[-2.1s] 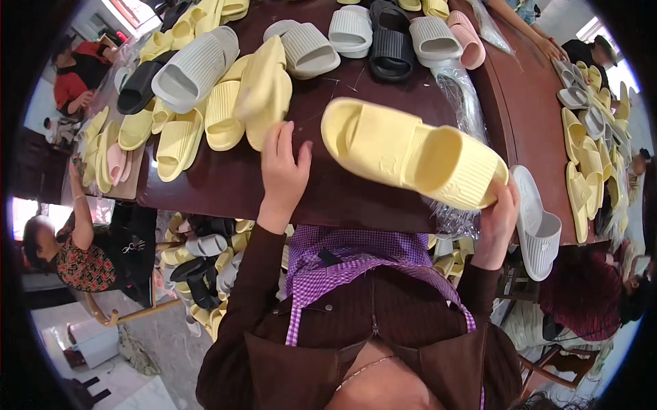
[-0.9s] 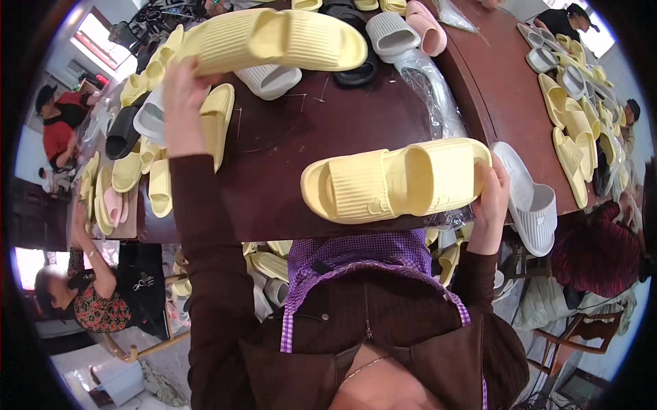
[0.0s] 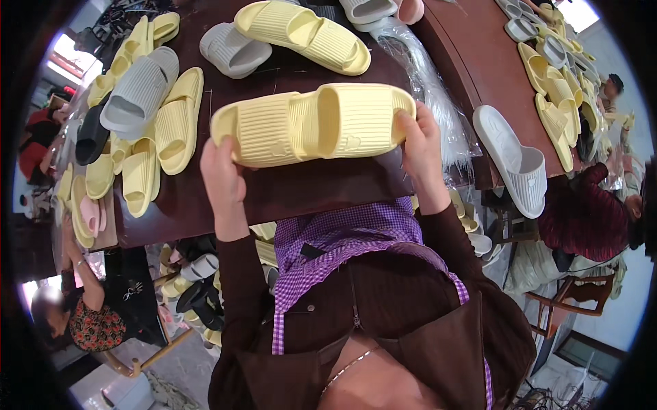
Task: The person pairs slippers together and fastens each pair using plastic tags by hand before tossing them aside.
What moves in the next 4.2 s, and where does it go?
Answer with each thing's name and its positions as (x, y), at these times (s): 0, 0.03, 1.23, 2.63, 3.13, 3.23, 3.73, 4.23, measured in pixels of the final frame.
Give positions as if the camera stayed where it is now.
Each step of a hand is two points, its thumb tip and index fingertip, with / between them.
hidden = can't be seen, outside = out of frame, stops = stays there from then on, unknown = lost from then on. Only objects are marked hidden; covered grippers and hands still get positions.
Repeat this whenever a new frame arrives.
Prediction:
yellow slipper: (354, 120) (359, 119) (330, 129) stops
thin clear plastic tag: hidden hidden hidden (330, 200) (259, 223) (288, 203) (367, 134) (373, 198)
left hand: (219, 137)/(224, 128) (210, 140)/(213, 131) (409, 201)/(404, 197) (252, 262)/(244, 259) (230, 247)/(221, 248) (252, 233)/(244, 233) (323, 162)/(330, 144) (346, 210)/(343, 203)
right hand: (405, 109)/(400, 99) (406, 109)/(400, 98) (436, 126)/(431, 118) (432, 126)/(427, 119) (438, 129)/(434, 116) (406, 150)/(401, 131) (376, 169)/(372, 158) (407, 157)/(407, 180)

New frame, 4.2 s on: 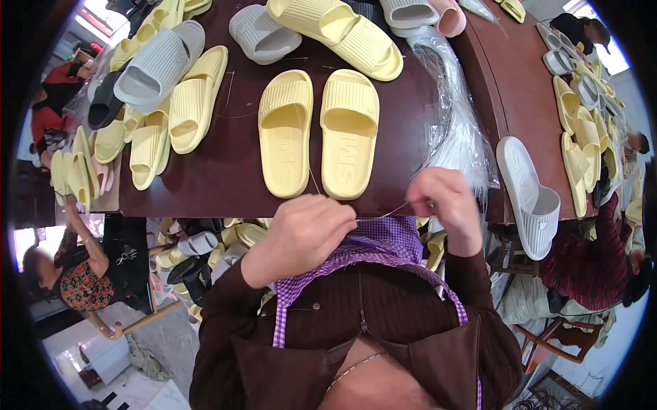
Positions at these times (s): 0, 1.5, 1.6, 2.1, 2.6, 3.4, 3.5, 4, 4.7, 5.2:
yellow slipper: (349, 133) (349, 133) (349, 133) (338, 145) stops
thin clear plastic tag: (382, 215) (364, 111) (361, 112) (345, 78) (334, 58) (278, 80) (277, 81) (281, 75) (326, 70) (324, 76)
left hand: (352, 224)/(350, 217) (356, 155)/(346, 158) (358, 163)/(348, 165) (331, 192)/(325, 192) (298, 127)/(296, 127) (305, 123)/(306, 119) (306, 123)/(306, 120) (306, 122)/(305, 117) (321, 74)/(320, 68) (312, 77)/(316, 78)
right hand: (424, 178)/(419, 202) (371, 75)/(379, 76) (369, 76)/(375, 76) (356, 83)/(360, 82) (344, 69)/(346, 65) (291, 75)/(287, 74) (287, 75)/(285, 75) (289, 69)/(289, 67) (331, 71)/(330, 66) (338, 80)/(335, 76)

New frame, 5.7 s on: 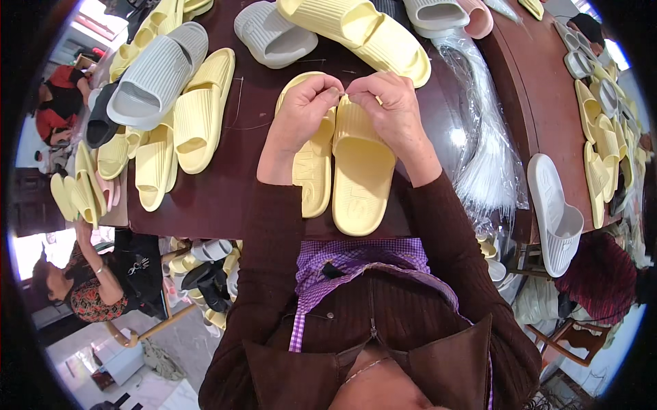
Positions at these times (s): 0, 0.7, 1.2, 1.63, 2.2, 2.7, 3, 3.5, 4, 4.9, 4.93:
yellow slipper: (313, 152) (313, 152) (309, 142) (361, 167) (571, 132) stops
yellow slipper: (363, 164) (363, 164) (367, 152) (402, 119) (530, 127) (604, 148) stops
yellow slipper: (325, 15) (325, 15) (325, 15) (325, 15) (325, 15) (321, 17) outside (409, 43) (414, 123) (386, 152) (386, 152)
yellow slipper: (395, 51) (395, 51) (395, 51) (395, 51) (395, 51) (388, 57) (355, 54) (358, 112) (308, 184) (316, 150) (316, 150)
left hand: (338, 90)/(344, 91) (333, 90)/(338, 85) (275, 83)/(281, 96) (273, 76)/(283, 89) (296, 79)/(302, 90) (333, 99)/(336, 105) (353, 101)/(354, 94) (313, 149)/(312, 124) (237, 148)/(252, 131) (464, 136)/(462, 124) (464, 136)/(462, 125)
right hand: (358, 94)/(355, 92) (350, 93)/(350, 87) (332, 158)/(346, 152) (396, 145)/(402, 131) (588, 70)/(589, 60) (359, 13)/(365, 8) outside (431, 66)/(443, 46) (444, 97)/(453, 69) (493, 167)/(494, 154) (494, 167)/(495, 155)

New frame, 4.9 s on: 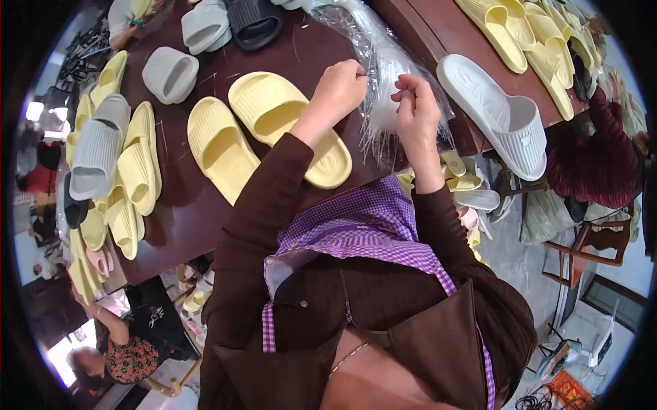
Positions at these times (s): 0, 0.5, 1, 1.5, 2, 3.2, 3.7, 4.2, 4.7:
thin clear plastic tag: hidden hidden hidden (372, 99) (294, 124) (314, 206) (307, 204) (287, 164) (271, 138)
left hand: (363, 77)/(360, 67) (373, 78)/(381, 73) (373, 85)/(379, 82) (367, 94)/(368, 91) (262, 162)/(263, 159) (280, 232)/(275, 226) (282, 214)/(279, 211) (270, 169)/(265, 171) (254, 146)/(249, 149)

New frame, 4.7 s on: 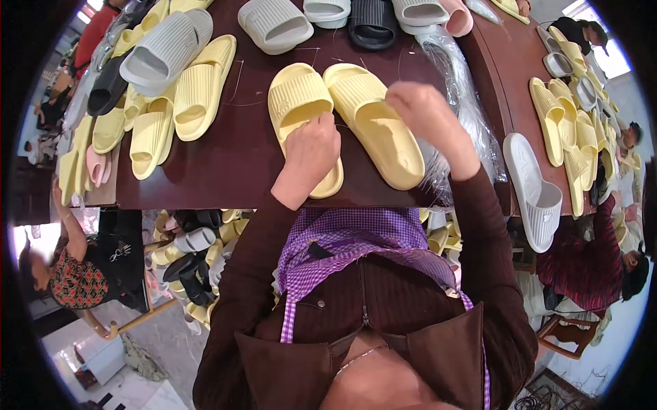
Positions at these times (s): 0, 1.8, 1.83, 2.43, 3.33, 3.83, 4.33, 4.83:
yellow slipper: (305, 127) (321, 141) stops
thin clear plastic tag: (354, 131) (332, 56) (335, 54) (337, 59) (336, 66) (337, 70) (340, 62) hidden
left hand: (332, 130)/(327, 131) (334, 66)/(337, 60) (335, 67)/(337, 62) (328, 64)/(332, 62) (331, 69)/(334, 66) (332, 71)/(332, 70) (329, 72)/(332, 69) (281, 61)/(281, 54)
right hand: (392, 99)/(391, 97) (338, 53)/(337, 47) (340, 53)/(339, 48) (349, 67)/(348, 62) (349, 71)/(347, 68) (347, 72)/(347, 71) (353, 66)/(355, 64) (343, 134)/(358, 132)

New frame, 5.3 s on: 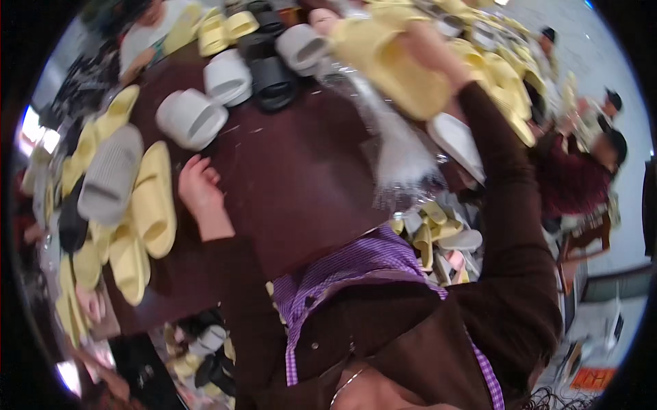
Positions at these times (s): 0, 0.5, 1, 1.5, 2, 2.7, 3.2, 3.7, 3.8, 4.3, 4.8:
light gray slipper: (195, 121) (198, 119) (231, 133) (289, 160) (305, 199) (374, 179) (318, 180) stops
light gray slipper: (170, 110) (170, 115) (186, 112) (210, 141) (214, 204) (207, 227) (258, 193) stops
thin clear plastic tag: hidden hidden hidden hidden hidden hidden hidden hidden hidden (363, 188) (382, 202)
left hand: (201, 163)/(196, 156) (206, 141)/(210, 139) (248, 157)/(250, 153) (213, 189)/(230, 183) (173, 211)/(181, 202) (134, 207)/(142, 199) (210, 151)/(204, 146) (376, 166)/(366, 164) (376, 160)/(367, 159) (372, 157)/(365, 159) (375, 190)/(371, 192)
right hand: (406, 41)/(403, 40) (403, 46)/(403, 37) (278, 153)/(277, 150) (344, 158)/(338, 153) (358, 186)/(351, 179) (420, 104)/(409, 95) (345, 96)/(344, 88) (391, 149)/(387, 141) (392, 149)/(388, 141) (388, 151)/(385, 143) (385, 154)/(381, 137)

